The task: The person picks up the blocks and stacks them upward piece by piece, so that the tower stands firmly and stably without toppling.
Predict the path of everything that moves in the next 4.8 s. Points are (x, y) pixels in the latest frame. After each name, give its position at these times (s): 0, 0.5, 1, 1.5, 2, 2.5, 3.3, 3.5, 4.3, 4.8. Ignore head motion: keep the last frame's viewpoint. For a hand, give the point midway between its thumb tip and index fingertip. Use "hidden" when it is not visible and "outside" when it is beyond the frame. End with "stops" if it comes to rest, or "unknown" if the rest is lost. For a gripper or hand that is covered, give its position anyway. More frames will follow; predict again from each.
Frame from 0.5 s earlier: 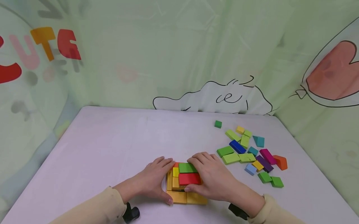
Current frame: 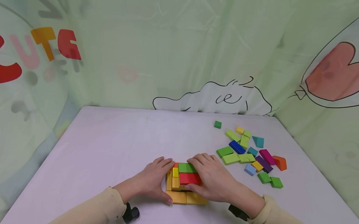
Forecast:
right hand: (195, 174) (195, 175) (194, 175) (196, 175) (196, 173) (197, 172) (212, 179) (211, 179) (209, 172) unknown

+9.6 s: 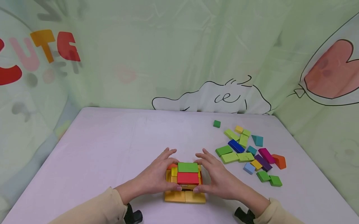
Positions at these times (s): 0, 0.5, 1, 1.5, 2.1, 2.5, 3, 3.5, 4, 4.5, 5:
green rectangular block: (224, 151) (224, 151) (224, 151) (224, 151) (224, 151) (224, 151) (222, 151) (212, 150) (210, 155) stops
left hand: (189, 176) (189, 176) (190, 175) (189, 174) (183, 177) stops
right hand: (200, 175) (200, 174) (200, 175) (200, 175) (204, 175) (211, 168) (233, 150) (219, 152) (217, 156) (217, 158) (221, 158)

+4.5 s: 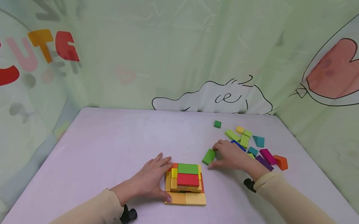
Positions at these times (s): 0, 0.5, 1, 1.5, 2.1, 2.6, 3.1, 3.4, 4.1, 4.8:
green rectangular block: (209, 157) (209, 157) (191, 164) (188, 167) stops
lime green rectangular block: (230, 159) (230, 159) (230, 159) (230, 159) (230, 159) (230, 159) (225, 162) (222, 167) (191, 179) (189, 178)
right hand: (218, 159) (221, 159) (207, 165) (203, 170) (203, 170) (230, 152) (238, 164) (235, 169) (207, 182) (205, 181)

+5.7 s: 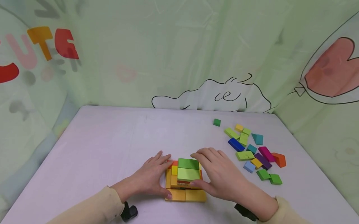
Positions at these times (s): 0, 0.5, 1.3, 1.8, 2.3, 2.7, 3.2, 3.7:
dark blue rectangular block: (236, 144) (236, 144) (236, 144) (236, 144) (236, 144) (234, 144) (226, 149) (224, 151)
right hand: (199, 170) (194, 170) (194, 170) (195, 169) (203, 155) (246, 150) (236, 151) (237, 154)

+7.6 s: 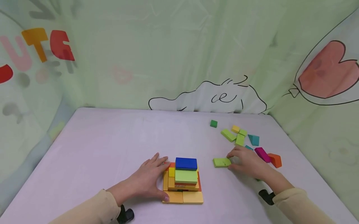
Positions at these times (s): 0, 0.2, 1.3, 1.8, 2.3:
lime green block with dark marks: (222, 162) (222, 162) (186, 174) stops
right hand: (235, 164) (235, 164) (204, 177) (204, 177) (195, 168)

